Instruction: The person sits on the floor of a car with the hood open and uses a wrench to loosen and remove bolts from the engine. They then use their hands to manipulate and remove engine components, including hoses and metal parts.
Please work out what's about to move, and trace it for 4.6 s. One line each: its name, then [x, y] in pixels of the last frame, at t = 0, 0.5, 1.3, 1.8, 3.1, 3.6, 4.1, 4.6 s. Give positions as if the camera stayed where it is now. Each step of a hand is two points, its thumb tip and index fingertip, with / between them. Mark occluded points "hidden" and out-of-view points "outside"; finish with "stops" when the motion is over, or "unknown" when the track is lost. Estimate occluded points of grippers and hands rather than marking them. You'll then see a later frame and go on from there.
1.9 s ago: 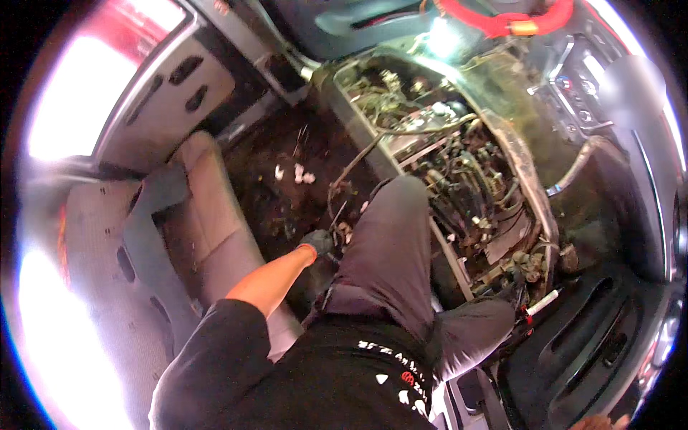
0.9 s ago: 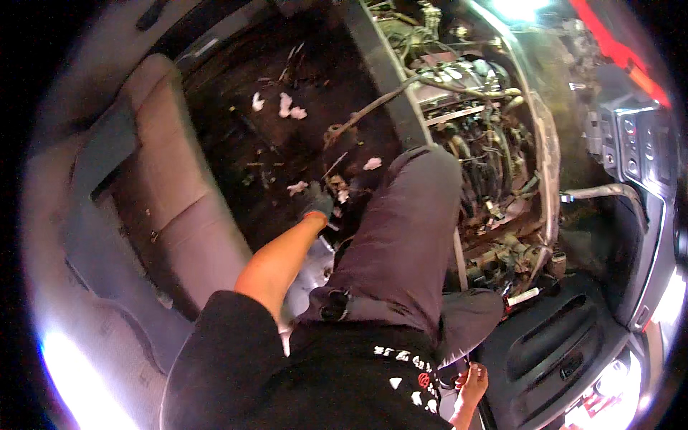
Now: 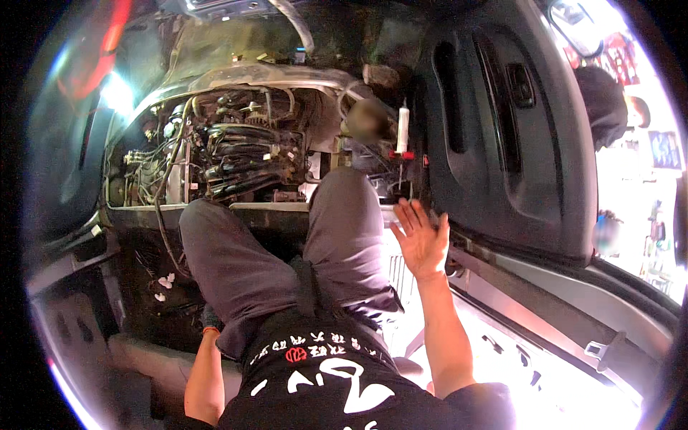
metal slip-joint pliers: hidden hidden hidden hidden hidden hidden [323, 144] [264, 128]
left hand: [217, 300]/[223, 299] [222, 313]/[229, 309] [244, 301]/[249, 297] [259, 304]/[264, 302] [215, 242]/[218, 240] [194, 183]/[193, 176] [303, 167]/[298, 139] [245, 121]/[250, 118]
right hand: [447, 214]/[416, 204] [408, 211]/[403, 211] [362, 190]/[367, 180] [369, 189]/[376, 181] [508, 102]/[491, 102] [558, 42]/[579, 48] outside [235, 109]/[245, 115]

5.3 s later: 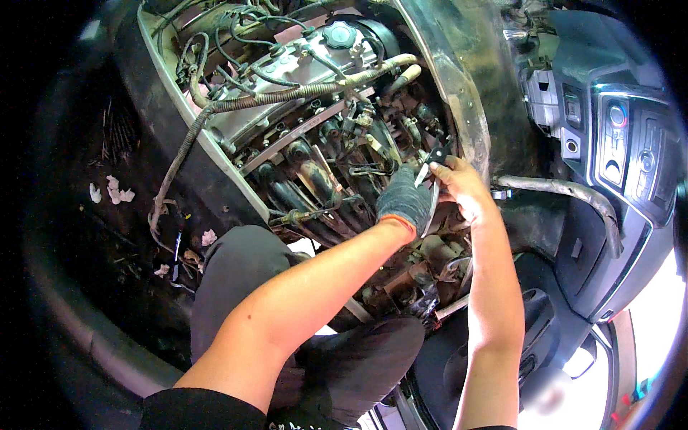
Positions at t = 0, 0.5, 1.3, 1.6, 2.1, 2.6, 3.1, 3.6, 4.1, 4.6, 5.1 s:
metal slip-joint pliers: [429, 188] [427, 184] [446, 181] [447, 176] [447, 164] [450, 165] [452, 165] [452, 161] [448, 171] [430, 176] [431, 173]
left hand: [426, 183]/[418, 174] [421, 185]/[411, 183] [420, 193]/[420, 191] [448, 194]/[441, 195] [444, 196]/[443, 189] [450, 198]/[448, 193] [457, 201]/[460, 187] [459, 200]/[463, 184] [445, 197]/[445, 182] [291, 165]/[298, 131] [224, 169]/[232, 152]
right hand: [433, 161]/[431, 169] [423, 150]/[416, 167] [437, 146]/[436, 156] [434, 143]/[435, 156] [447, 141]/[449, 150] [450, 140]/[455, 152] [450, 143]/[453, 155] [450, 140]/[453, 150] [451, 158]/[441, 165] [418, 166]/[416, 172] [422, 166]/[417, 173]

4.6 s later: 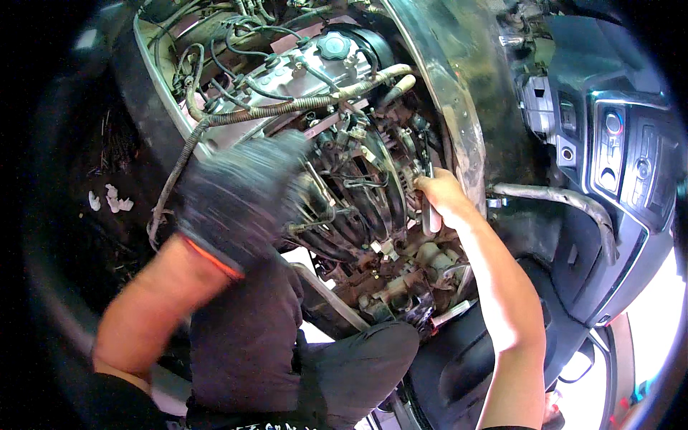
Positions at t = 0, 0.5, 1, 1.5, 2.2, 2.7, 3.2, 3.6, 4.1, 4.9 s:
metal slip-joint pliers: [429, 189] [430, 186] [425, 182] [424, 179] [424, 185] [433, 178] [425, 182] [425, 181] [420, 178] [420, 176]
left hand: [291, 180]/[298, 146] [224, 179]/[232, 162] [227, 178]/[230, 166] [228, 178]/[229, 167] [222, 180]/[232, 161] [229, 174]/[232, 162] [225, 176]/[227, 164] stops
right hand: [417, 179]/[415, 184] [421, 179]/[416, 185] [415, 186]/[411, 195] [416, 185]/[419, 195] [415, 190]/[413, 194] [427, 186]/[427, 187] [419, 190]/[428, 195] [409, 181]/[415, 194] [409, 175]/[415, 188] [409, 160]/[410, 180]

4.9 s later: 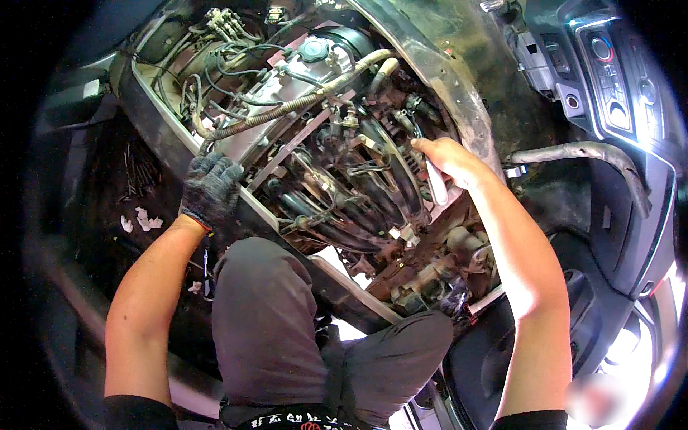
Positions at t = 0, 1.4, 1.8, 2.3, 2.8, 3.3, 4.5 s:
left hand: [234, 183]/[238, 170] [233, 186]/[240, 170] [234, 185]/[239, 170] [234, 184]/[236, 173] [238, 184]/[240, 170] [234, 189]/[241, 171] [426, 94]/[430, 81]
right hand: [412, 141]/[418, 162] [413, 166]/[420, 170] [415, 170]/[422, 178] [434, 162]/[439, 167] [427, 170]/[429, 173] [419, 165]/[420, 175] [422, 163]/[425, 165]

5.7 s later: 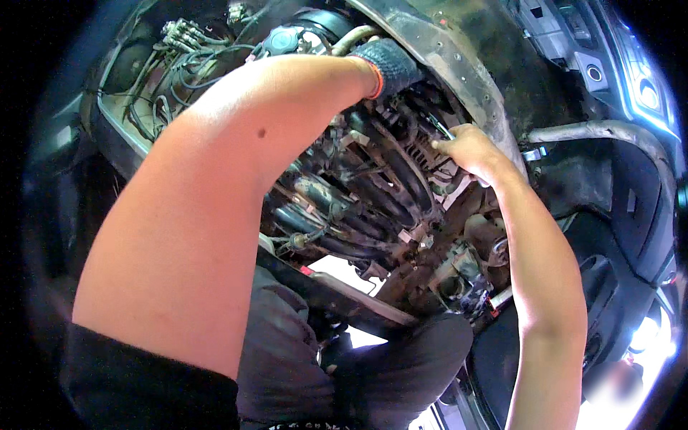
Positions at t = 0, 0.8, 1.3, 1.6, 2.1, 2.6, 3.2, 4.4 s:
metal slip-joint pliers: [448, 137] [439, 154] [440, 158] [446, 153] [445, 157] [443, 140] [452, 144] [463, 131]
left hand: [412, 77]/[414, 70] [408, 76]/[414, 69] [412, 73]/[415, 66] [410, 75]/[410, 71] [417, 67]/[421, 59] [334, 115]/[360, 97] [174, 174]/[174, 161] [172, 174]/[173, 158]
right hand: [438, 146]/[449, 149] [426, 165]/[428, 170] [427, 158]/[445, 162] [435, 154]/[449, 154] [434, 160]/[447, 160] [438, 155]/[447, 159] [439, 153]/[448, 167] [455, 131]/[472, 149]

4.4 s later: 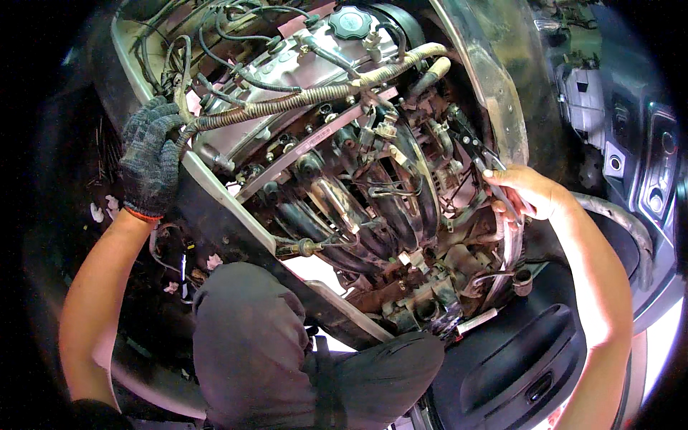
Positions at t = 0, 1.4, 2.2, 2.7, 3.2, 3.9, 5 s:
metal slip-joint pliers: [491, 175] [487, 172] [485, 182] [488, 186] [301, 274] [166, 258] hidden
left hand: [169, 135]/[177, 115] [170, 136]/[177, 117] [174, 134]/[177, 122] [178, 133]/[181, 117] [179, 135]/[180, 119] [181, 134]/[187, 120] [169, 152]/[170, 137]
right hand: [485, 173]/[493, 193] [493, 164]/[482, 181] [490, 195]/[491, 197] [487, 200]/[493, 201] [312, 306]/[316, 277] [484, 134]/[467, 141] [474, 133]/[460, 135]

